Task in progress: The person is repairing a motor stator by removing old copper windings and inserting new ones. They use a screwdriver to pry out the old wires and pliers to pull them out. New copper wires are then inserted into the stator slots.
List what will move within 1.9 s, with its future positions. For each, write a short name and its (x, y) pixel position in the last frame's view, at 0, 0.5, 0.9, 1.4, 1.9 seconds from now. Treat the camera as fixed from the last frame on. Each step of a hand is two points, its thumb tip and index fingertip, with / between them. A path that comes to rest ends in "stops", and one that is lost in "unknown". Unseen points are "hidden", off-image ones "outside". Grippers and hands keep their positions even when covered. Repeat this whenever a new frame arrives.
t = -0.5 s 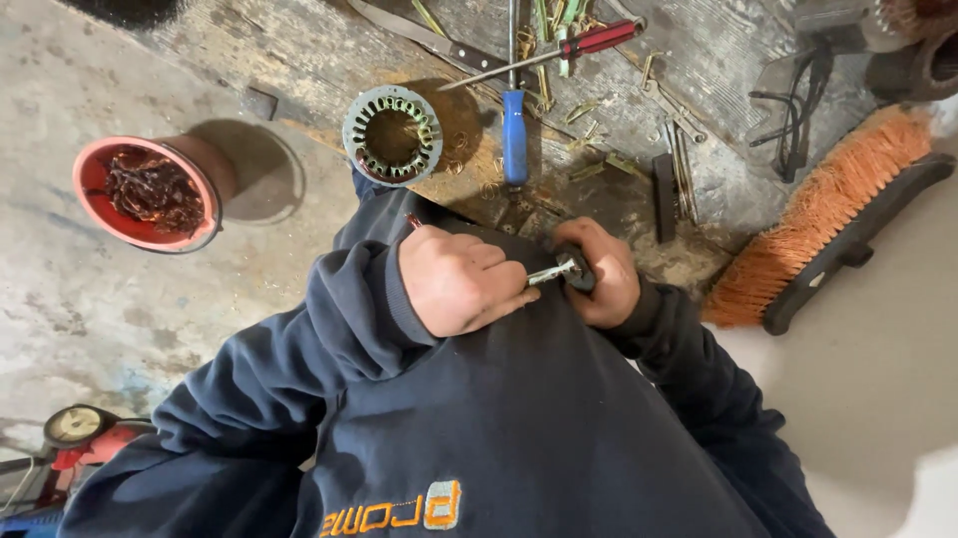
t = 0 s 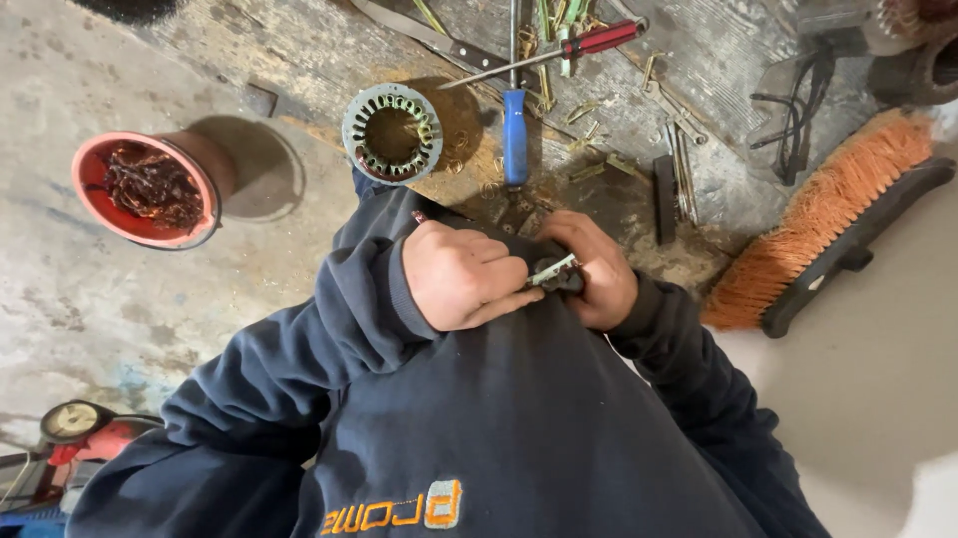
red and black pliers: (560, 263) (562, 259) (565, 240) (577, 194) (577, 194)
copper wire bundle with insulation strip: (530, 278) (529, 279) (523, 263) (529, 256) (524, 239)
left hand: (535, 301)/(499, 283) (528, 298)/(490, 289) (523, 289)/(496, 280) (510, 261)/(494, 270) (520, 260)/(480, 258)
right hand: (553, 282)/(540, 235) (564, 282)/(542, 224) (570, 267)/(557, 196) (549, 262)/(554, 214) (541, 243)/(541, 242)

